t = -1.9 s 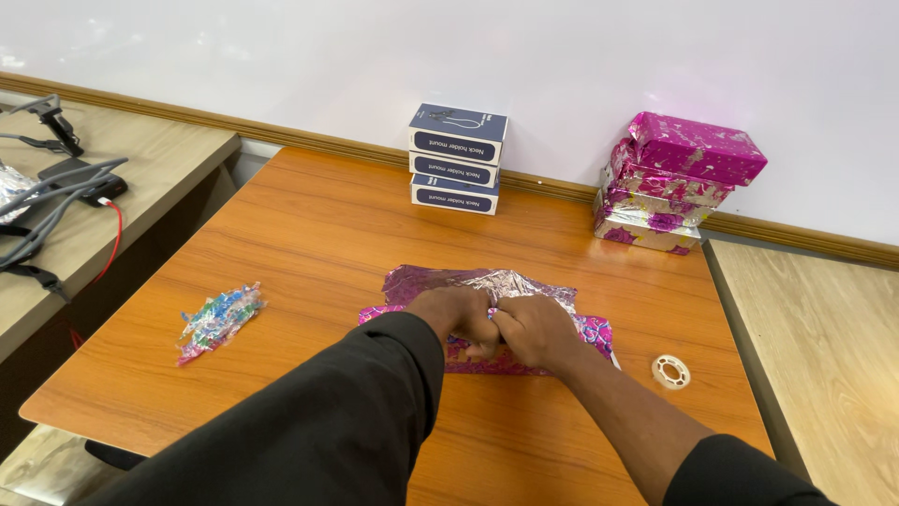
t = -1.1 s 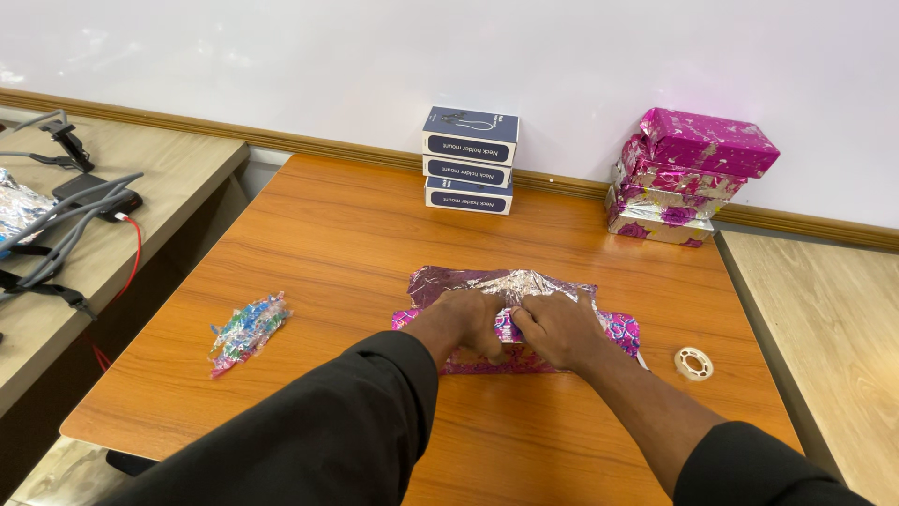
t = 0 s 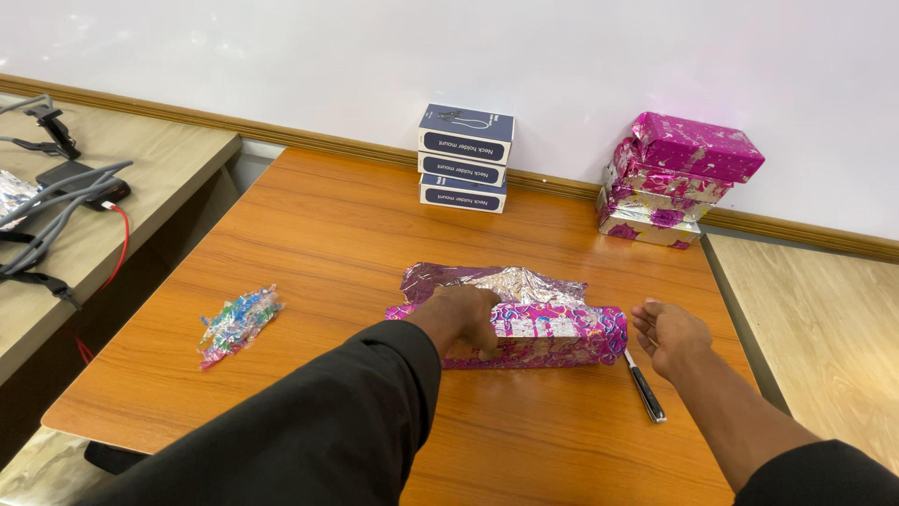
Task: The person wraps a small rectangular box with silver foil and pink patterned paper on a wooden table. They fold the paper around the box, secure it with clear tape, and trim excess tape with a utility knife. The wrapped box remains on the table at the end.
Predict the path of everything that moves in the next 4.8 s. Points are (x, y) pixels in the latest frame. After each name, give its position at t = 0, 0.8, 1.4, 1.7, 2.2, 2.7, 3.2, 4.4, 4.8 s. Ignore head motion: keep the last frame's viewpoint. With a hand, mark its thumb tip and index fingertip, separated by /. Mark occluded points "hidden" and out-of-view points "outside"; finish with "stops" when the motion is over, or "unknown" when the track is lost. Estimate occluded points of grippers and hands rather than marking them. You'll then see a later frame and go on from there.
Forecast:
box in pink patterned foil wrapping paper: (506, 330) (508, 327) (506, 335) (506, 330) (501, 322) (498, 323) (500, 327) (497, 295) (499, 306)
left hand: (479, 357)/(492, 303) (480, 356)/(494, 304) (467, 347)/(474, 323) (469, 331)/(473, 298) (465, 314)/(461, 300) (469, 319)/(468, 293) (471, 321)/(473, 292) (478, 298)/(495, 260) (492, 312)/(498, 285)
right hand: (644, 296)/(637, 300) (517, 312)/(528, 293) (492, 357)/(493, 295) (493, 347)/(488, 287) (493, 331)/(493, 292) (494, 329)/(497, 288) (496, 333)/(507, 303) (495, 314)/(515, 269) (506, 321)/(516, 282)

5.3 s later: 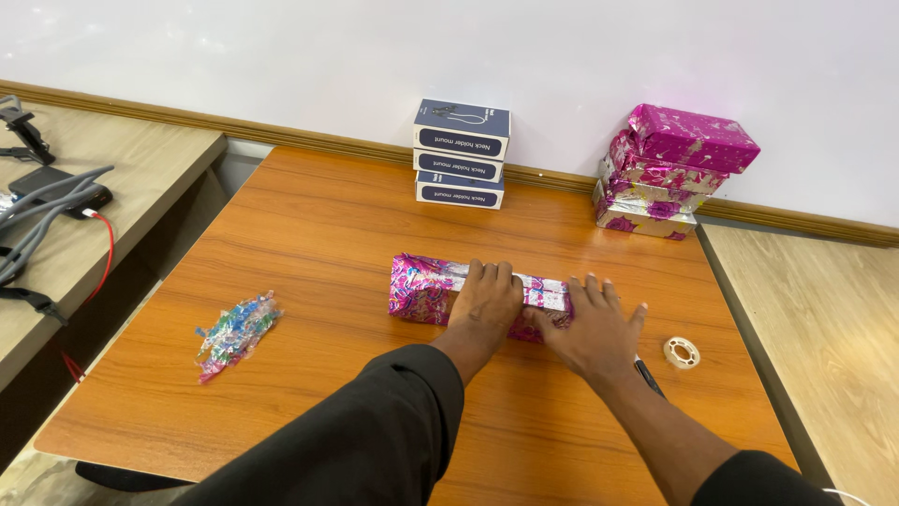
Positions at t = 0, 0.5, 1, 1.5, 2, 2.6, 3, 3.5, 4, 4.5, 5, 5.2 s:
left hand: (499, 314)/(503, 287) (495, 314)/(499, 291) (493, 318)/(500, 291) (498, 308)/(505, 287) (420, 288)/(436, 265) (404, 311)/(397, 295) (394, 253)/(385, 264) (415, 256)/(397, 250) (377, 239)/(372, 243) (398, 263)/(400, 268) (391, 253)/(372, 252) (437, 251)/(432, 231)
right hand: (538, 315)/(577, 280) (601, 283)/(602, 280) (622, 290)/(625, 285) (534, 312)/(536, 271) (514, 313)/(512, 281) (515, 314)/(513, 282) (514, 314)/(511, 281) stops

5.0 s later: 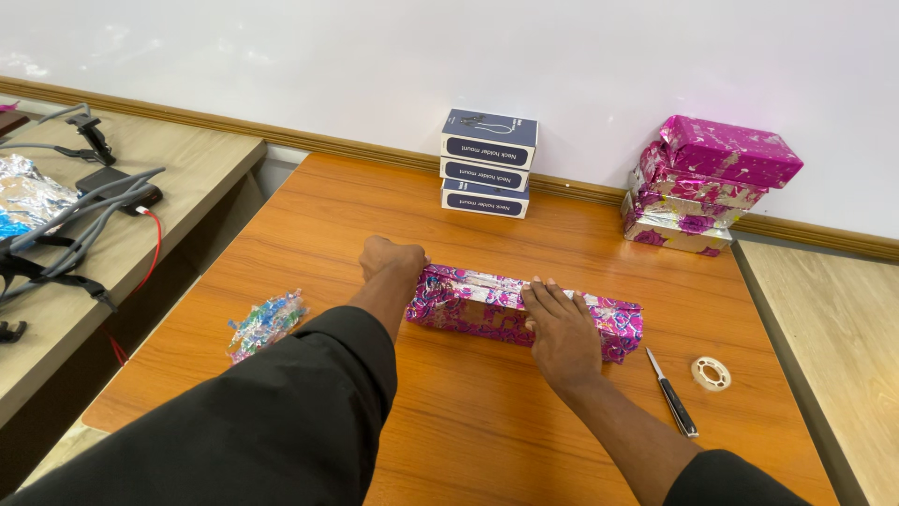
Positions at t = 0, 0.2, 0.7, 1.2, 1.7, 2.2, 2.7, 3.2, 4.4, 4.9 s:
box in pink patterned foil wrapping paper: (524, 311) (528, 311) (524, 308) (529, 282) stops
left hand: (416, 256)/(398, 254) (461, 255)/(456, 235) (510, 310)/(529, 274) (536, 286)/(542, 254) (525, 288)/(534, 255) (529, 286)/(534, 260) (530, 278)/(536, 254) (533, 291)/(535, 261) (529, 286)/(537, 255) (527, 286)/(536, 256)
right hand: (530, 321)/(526, 288) (533, 319)/(529, 287) (544, 321)/(529, 286) (544, 290)/(541, 260) (549, 289)/(549, 260) stops

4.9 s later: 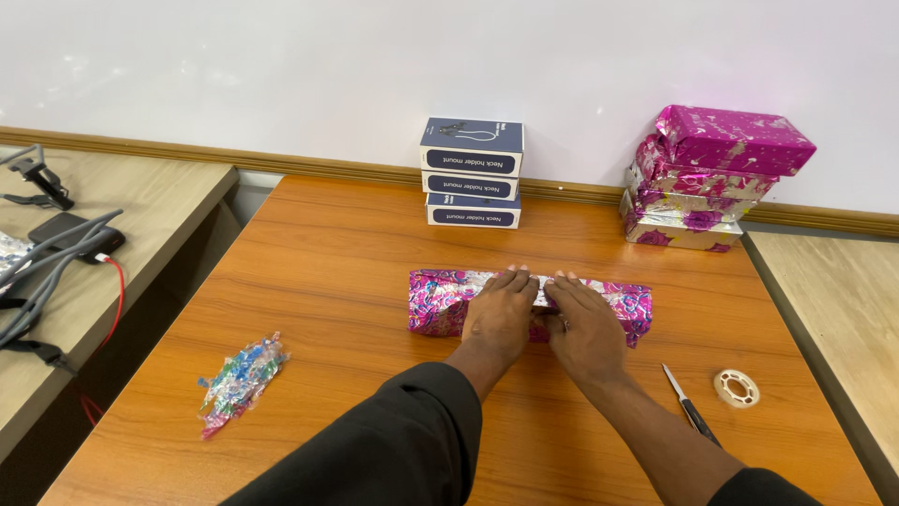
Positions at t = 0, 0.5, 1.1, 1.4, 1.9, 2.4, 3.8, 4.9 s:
roll of clear tape: (736, 388) (736, 388) (736, 388) (736, 388) (736, 388) hidden (733, 383) (556, 298)
right hand: (555, 316)/(550, 284) (589, 277)/(599, 285) (670, 283)/(673, 290) (558, 294)/(572, 269) (641, 301)/(650, 290) (646, 285)/(643, 276) (726, 401)/(727, 386) (562, 280)/(551, 296)

